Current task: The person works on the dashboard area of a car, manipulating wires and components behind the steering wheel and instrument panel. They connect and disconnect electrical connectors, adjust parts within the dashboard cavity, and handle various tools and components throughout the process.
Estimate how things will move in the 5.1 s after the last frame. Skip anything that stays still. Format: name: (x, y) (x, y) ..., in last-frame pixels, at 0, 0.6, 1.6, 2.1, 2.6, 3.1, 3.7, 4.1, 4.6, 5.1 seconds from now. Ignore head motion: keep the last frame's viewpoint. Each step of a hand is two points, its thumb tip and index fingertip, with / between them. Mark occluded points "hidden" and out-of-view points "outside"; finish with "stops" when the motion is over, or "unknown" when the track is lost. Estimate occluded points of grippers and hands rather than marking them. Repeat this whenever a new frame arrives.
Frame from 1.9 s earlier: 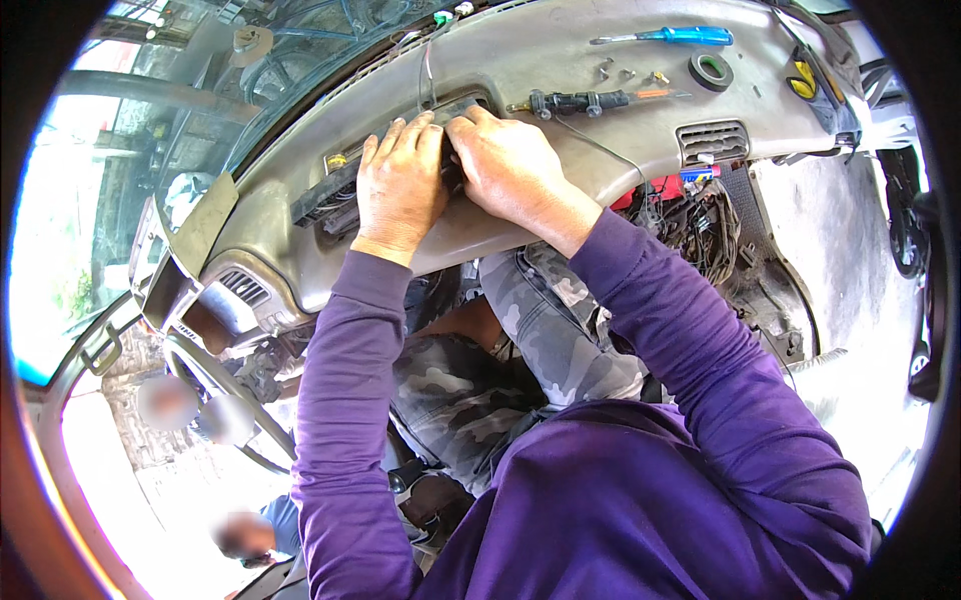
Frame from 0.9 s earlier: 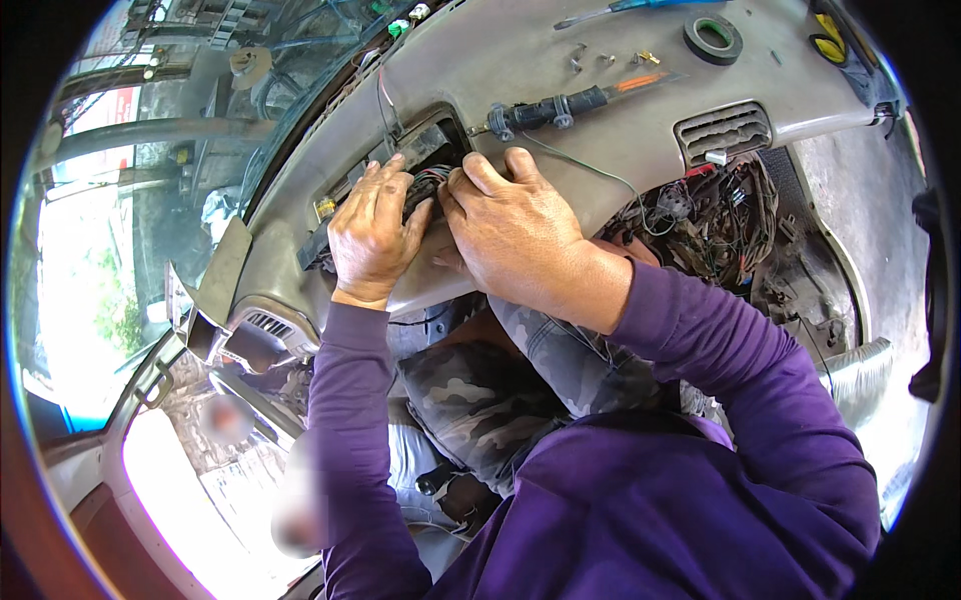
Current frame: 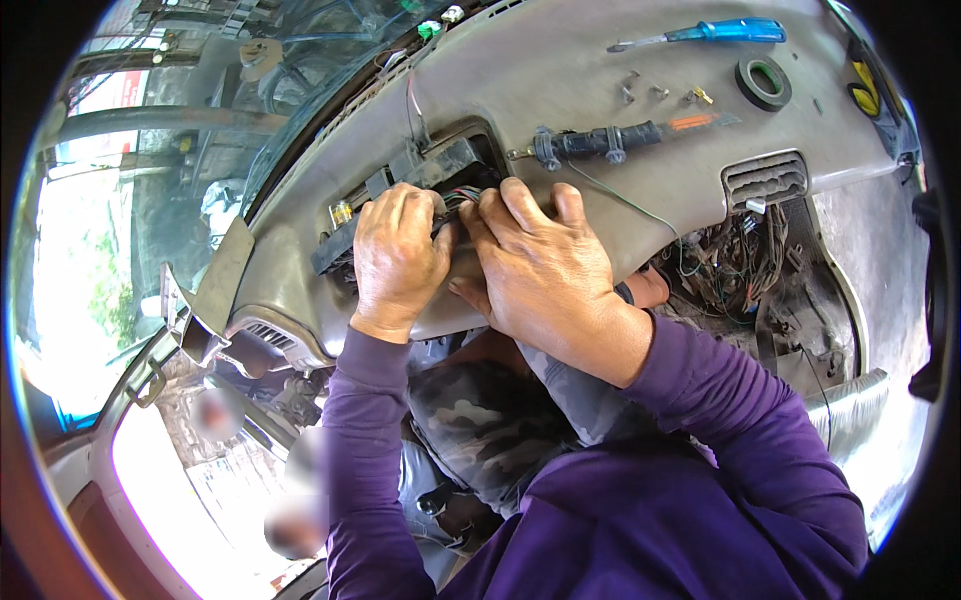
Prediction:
long black fuse box: (399, 192) (395, 195) (399, 201) (398, 199) (398, 198) (393, 214) (395, 200) (395, 194) (398, 202) (403, 200)
black and orange taped test probe: (619, 139) (619, 139) (619, 139) (619, 139) (619, 139) (602, 153) (592, 169) (583, 203) stops
left hand: (437, 226)/(435, 209) (450, 232)/(445, 225) (455, 228)/(455, 210) (457, 226)/(452, 213) (460, 229)/(457, 213) (448, 218)/(445, 194) (455, 198)/(434, 170) (451, 189)/(433, 145) (451, 196)/(434, 149) (450, 209)/(441, 155)
right hand: (471, 278)/(480, 209) (476, 283)/(486, 204) (480, 277)/(496, 224) (493, 278)/(495, 229) (497, 278)/(496, 226) (494, 208)/(473, 169) (492, 182)/(476, 142) (489, 183)/(480, 142) (487, 192)/(478, 152) (479, 200)/(482, 153)

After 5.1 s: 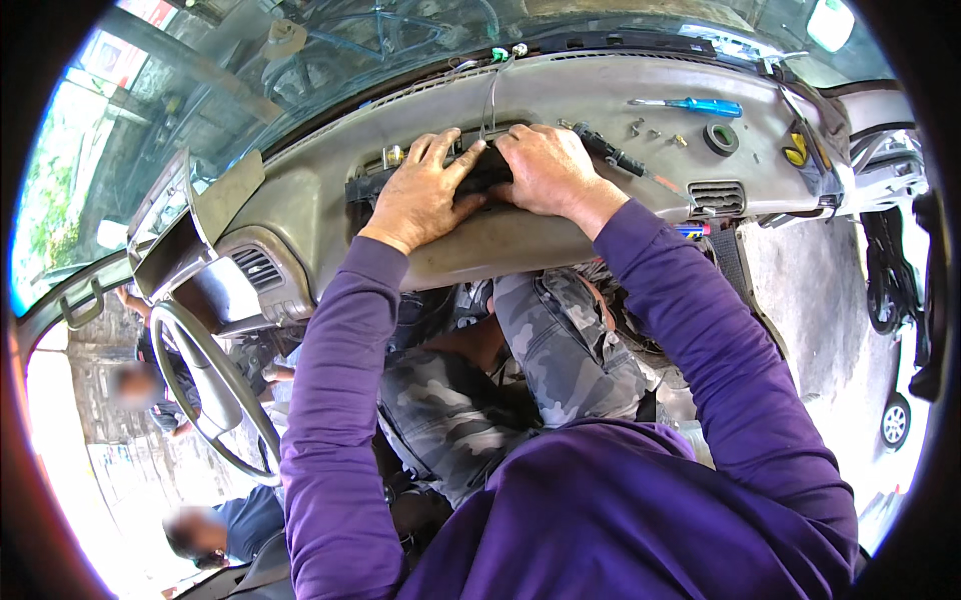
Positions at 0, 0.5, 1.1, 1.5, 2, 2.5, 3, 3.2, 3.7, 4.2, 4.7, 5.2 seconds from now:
left hand: (471, 194)/(481, 145) (466, 190)/(484, 139) (470, 186)/(485, 138) (472, 184)/(485, 140) (476, 186)/(479, 123) (472, 186)/(478, 128) (476, 183)/(470, 122) (480, 179)/(474, 124) (491, 184)/(468, 126) (484, 173)/(472, 129) (481, 163)/(476, 129) (447, 199)/(443, 129)
right hand: (499, 190)/(510, 155) (496, 181)/(509, 148) (509, 182)/(515, 151) (504, 183)/(516, 154) (502, 184)/(513, 157) (496, 181)/(506, 154) (496, 173)/(507, 150) (499, 167)/(506, 144) (514, 175)/(508, 146) (495, 165)/(508, 145) (495, 158)/(507, 144) (498, 150)/(509, 146)

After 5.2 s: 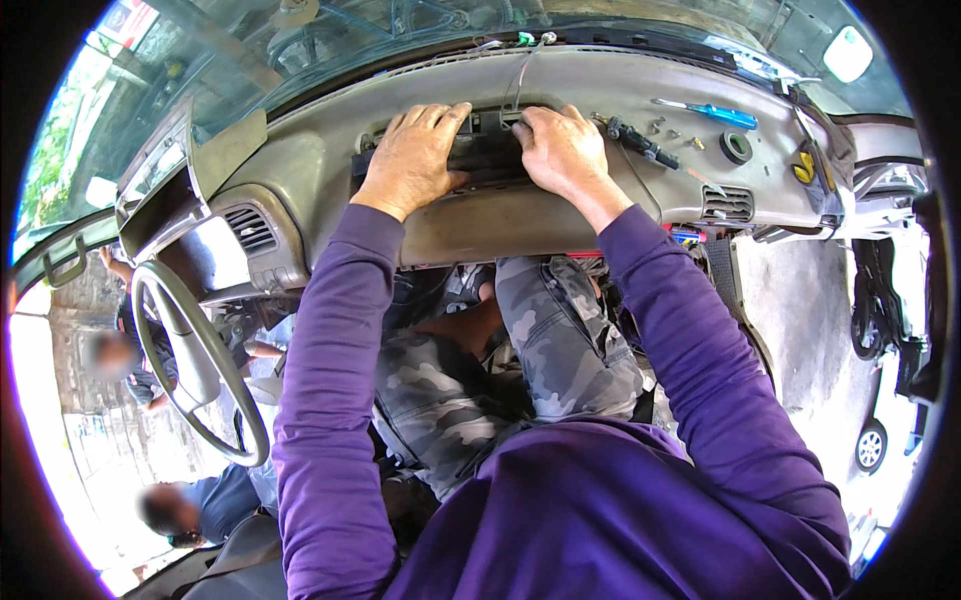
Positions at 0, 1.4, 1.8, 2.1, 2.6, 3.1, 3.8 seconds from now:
long black fuse box: (466, 150) (453, 147) (441, 153) (437, 155) (437, 159) (440, 168) (458, 169)
left hand: (458, 175)/(464, 104) (433, 174)/(422, 107) (399, 186)/(380, 128) (406, 183)/(387, 141) (379, 151)/(373, 137) (370, 163)/(361, 161) (383, 183)/(358, 149)
right hand: (518, 131)/(528, 130) (459, 150)/(482, 110) (461, 143)/(488, 102) (461, 145)/(486, 105) (469, 156)/(481, 109) (499, 135)/(498, 116) (538, 130)/(518, 105)

